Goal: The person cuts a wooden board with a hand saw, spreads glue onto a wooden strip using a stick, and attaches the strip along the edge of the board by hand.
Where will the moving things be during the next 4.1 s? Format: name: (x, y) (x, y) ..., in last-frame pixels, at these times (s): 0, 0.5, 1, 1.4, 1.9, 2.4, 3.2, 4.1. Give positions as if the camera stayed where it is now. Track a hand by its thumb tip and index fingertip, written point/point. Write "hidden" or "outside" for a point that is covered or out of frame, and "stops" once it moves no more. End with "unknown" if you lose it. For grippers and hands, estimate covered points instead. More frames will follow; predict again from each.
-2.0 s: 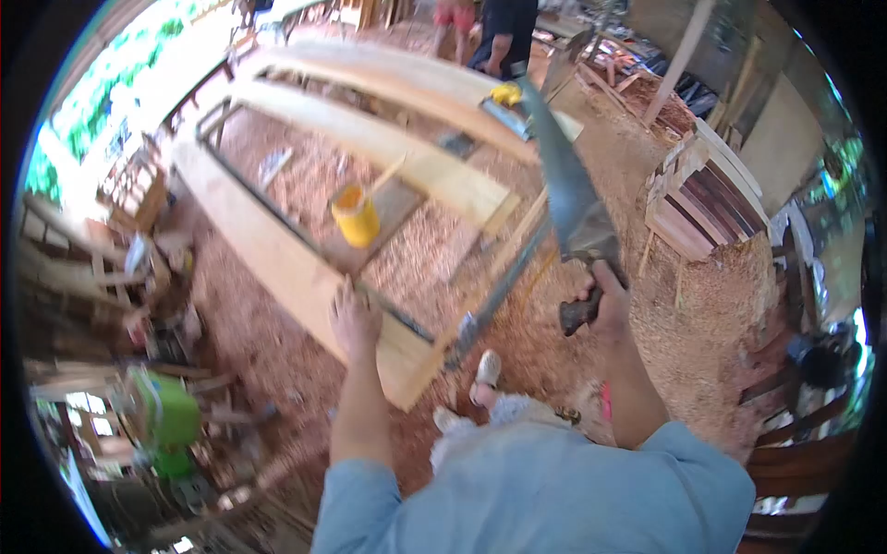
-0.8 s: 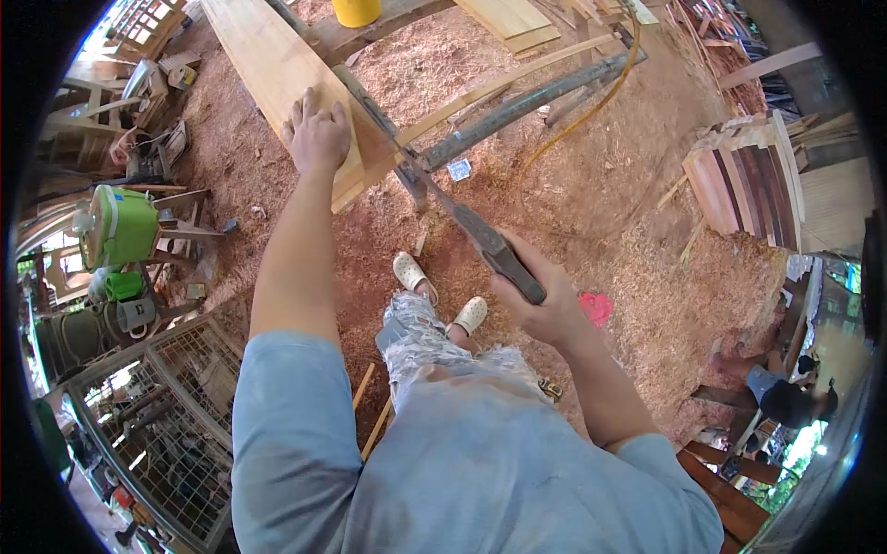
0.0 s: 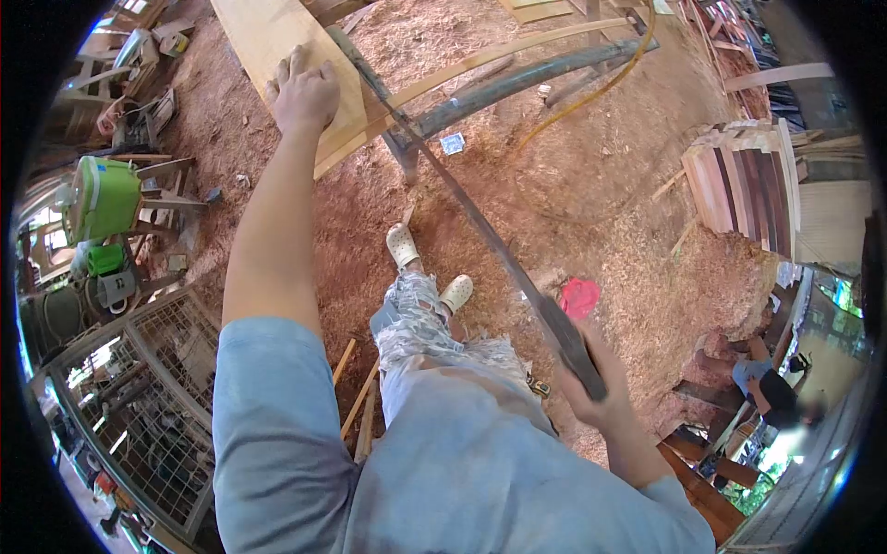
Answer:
hand saw: (488, 233) (470, 234) (464, 221) (493, 244) (553, 274) (531, 214) (649, 8) outside
long yellowish wooden board: (284, 48) (271, 41) (258, 34) (273, 22) (273, 22) (273, 22) outside (250, 5)
thin wooden strip: (502, 53) (502, 53) (502, 53) (536, 38) (522, 47) (486, 71) (491, 98) (491, 98)
right hand: (554, 357)/(559, 309) (536, 335)/(541, 292) (534, 336)/(540, 289) (544, 342)/(551, 292) (543, 331)/(550, 280) (543, 298)/(550, 249) (675, 93)/(657, 91) (578, 6)/(571, 14)

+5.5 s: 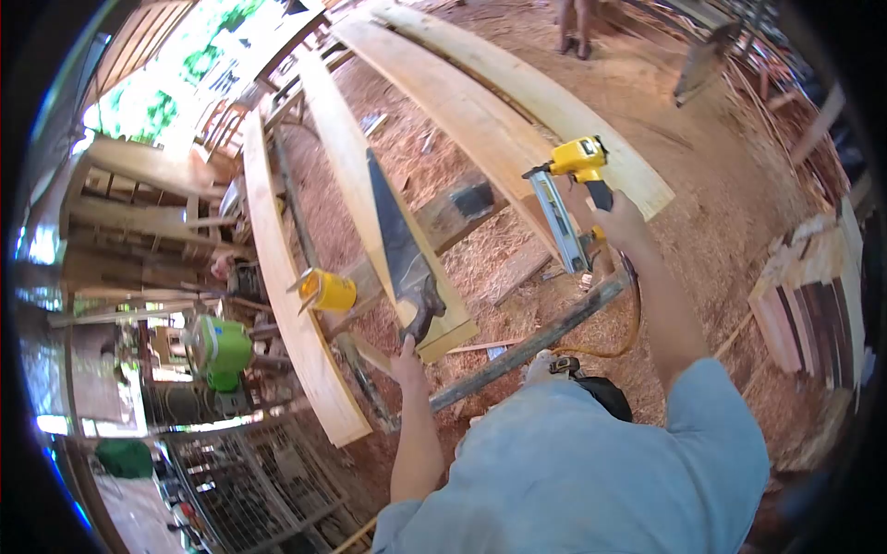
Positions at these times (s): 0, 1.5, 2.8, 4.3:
hand saw: (402, 256) (402, 256) (595, 289) (593, 300)
yellow nail gun: (571, 187) (405, 281) (411, 277) (411, 277)
left hand: (409, 329)/(415, 330) (473, 305)/(453, 311) (439, 371)/(429, 373) (325, 391)/(329, 392)
right hand: (597, 211)/(605, 203) (525, 371)/(525, 356) (596, 287)/(591, 284) (488, 477)/(493, 475)

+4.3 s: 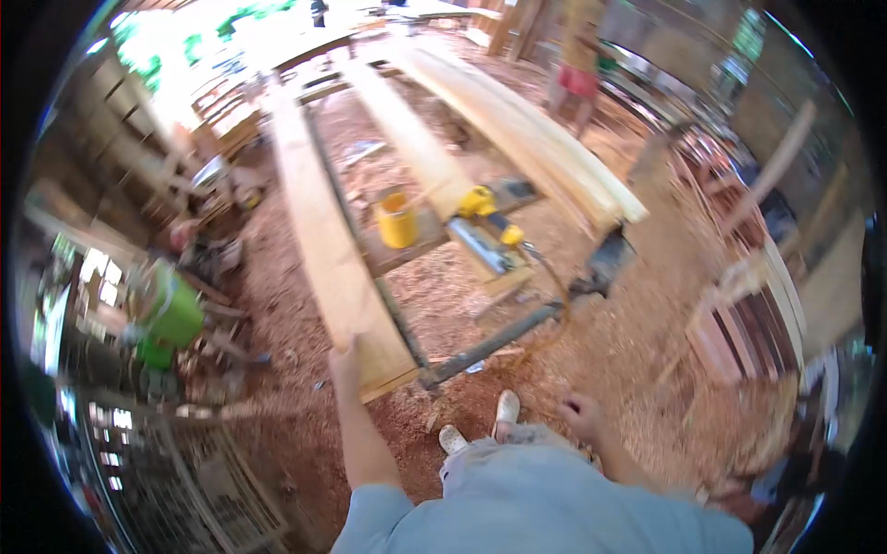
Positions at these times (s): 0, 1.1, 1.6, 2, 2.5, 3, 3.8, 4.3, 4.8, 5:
long yellowish wooden board: (322, 242) (421, 402) (433, 405) (481, 446) (520, 448) (564, 433) (447, 391) (409, 362) (409, 361) (414, 351)
left hand: (358, 331)/(353, 341) (471, 479)/(465, 478) (490, 512)/(495, 507) (453, 397)/(460, 392) (495, 385)/(499, 378) (485, 387)/(490, 377) (475, 400)/(467, 391) (410, 363)/(429, 368) (445, 401)/(464, 400) (461, 399)/(483, 396)
right hand: (562, 403)/(562, 405) (535, 509)/(526, 506) (562, 524)/(561, 517) (587, 535)/(588, 528) (610, 513)/(604, 517) (673, 527)/(665, 509) (611, 546)/(605, 544) (586, 552)/(583, 548) (604, 537)/(602, 531) (623, 520)/(622, 514)

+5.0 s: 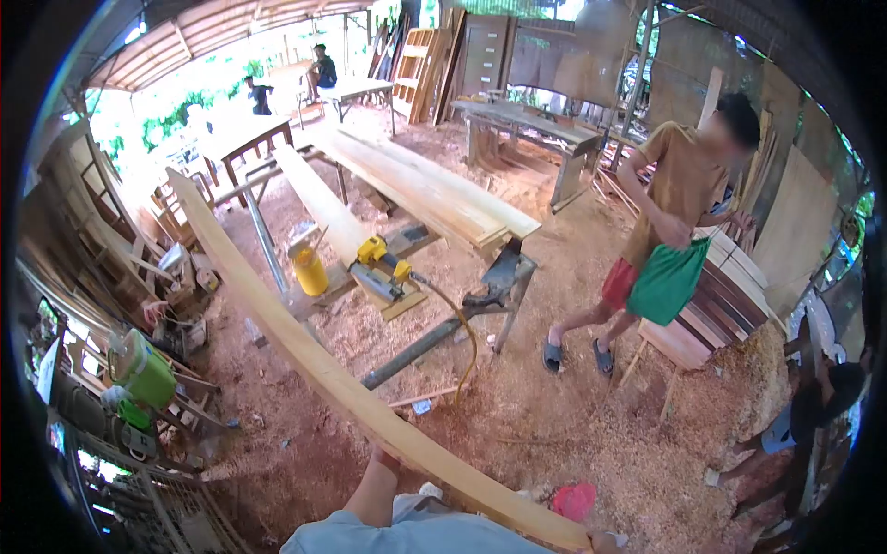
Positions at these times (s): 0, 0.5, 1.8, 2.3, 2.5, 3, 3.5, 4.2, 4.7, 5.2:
long yellowish wooden board: (319, 367) (505, 341) (452, 191) (438, 180) (434, 170) (435, 177) (429, 171) (432, 178) (441, 188) (434, 184)
left hand: (374, 413)/(394, 409) (482, 314)/(507, 311) (453, 217)/(447, 221) (433, 191)/(427, 195) (422, 182)/(420, 186) (398, 186)/(394, 191) (441, 203)/(434, 208) (446, 204)/(438, 210) (479, 240)/(464, 239) (480, 237)/(473, 246)
right hand: (587, 518)/(586, 513) (656, 478)/(657, 474) (621, 333)/(619, 330) (552, 262)/(551, 258) (542, 247)/(535, 249) (524, 230)/(513, 232) (512, 219)/(499, 225) (514, 223)/(511, 234) (502, 236)/(502, 235) (525, 215)/(526, 214)

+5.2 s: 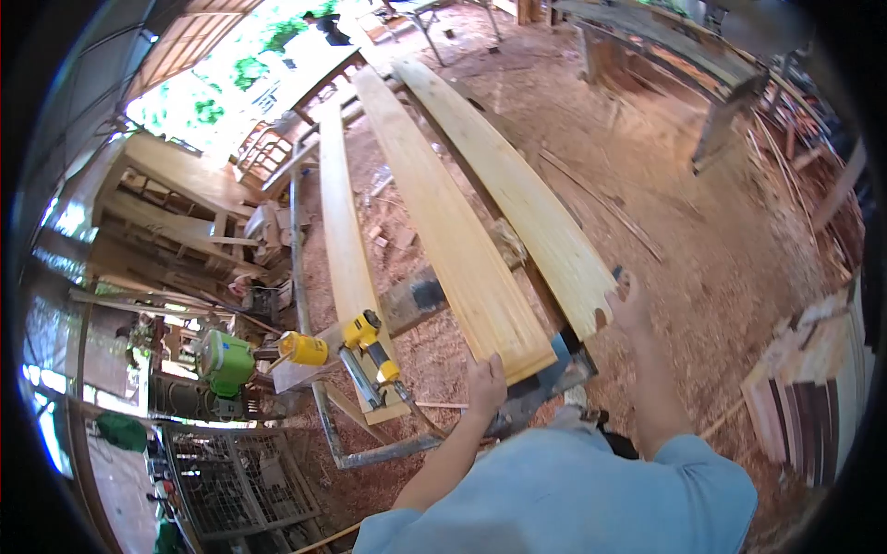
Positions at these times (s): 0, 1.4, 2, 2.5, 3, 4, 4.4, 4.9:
long yellowish wooden board: (446, 235) (427, 207) stops
pale knotty wooden board: (516, 187) (518, 237) (531, 273) (524, 248) (601, 368) (652, 473) (553, 485) (405, 515)
left hand: (497, 355)/(490, 358) (576, 474)/(570, 474) (612, 423)/(596, 420) (617, 427)/(597, 424) (679, 539)/(672, 540) outside outside outside
right hand: (608, 291)/(616, 279) (601, 407)/(594, 381) (629, 468)/(623, 454) (692, 420)/(696, 420) (626, 413)/(617, 430) (625, 507)/(618, 516) outside outside

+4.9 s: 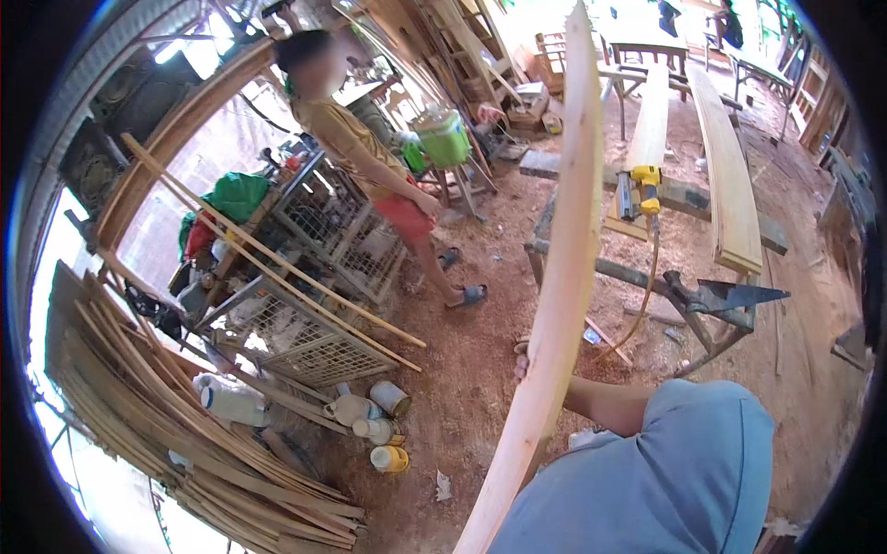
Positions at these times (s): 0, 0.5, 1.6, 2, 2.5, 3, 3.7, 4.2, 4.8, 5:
pale knotty wooden board: (561, 305) (493, 292) (521, 184) (539, 153) (546, 135) (553, 141) (558, 139) (553, 139) stops
left hand: (453, 485)/(446, 476) (400, 436)/(401, 431) (418, 323)/(427, 327) (478, 231)/(488, 235) (511, 192)/(511, 206) (527, 197)/(528, 208) (539, 167)/(539, 181) (524, 177)/(528, 189) (515, 194)/(514, 204) (514, 174)/(512, 178)
right hand: (540, 348)/(522, 352) (500, 315)/(484, 324) (518, 216)/(540, 213) (512, 234)/(518, 239) (523, 216)/(532, 219) (539, 211)/(546, 216) (551, 250)/(556, 258) (525, 243)/(530, 251) (503, 99)/(485, 115) (478, 97)/(466, 109)

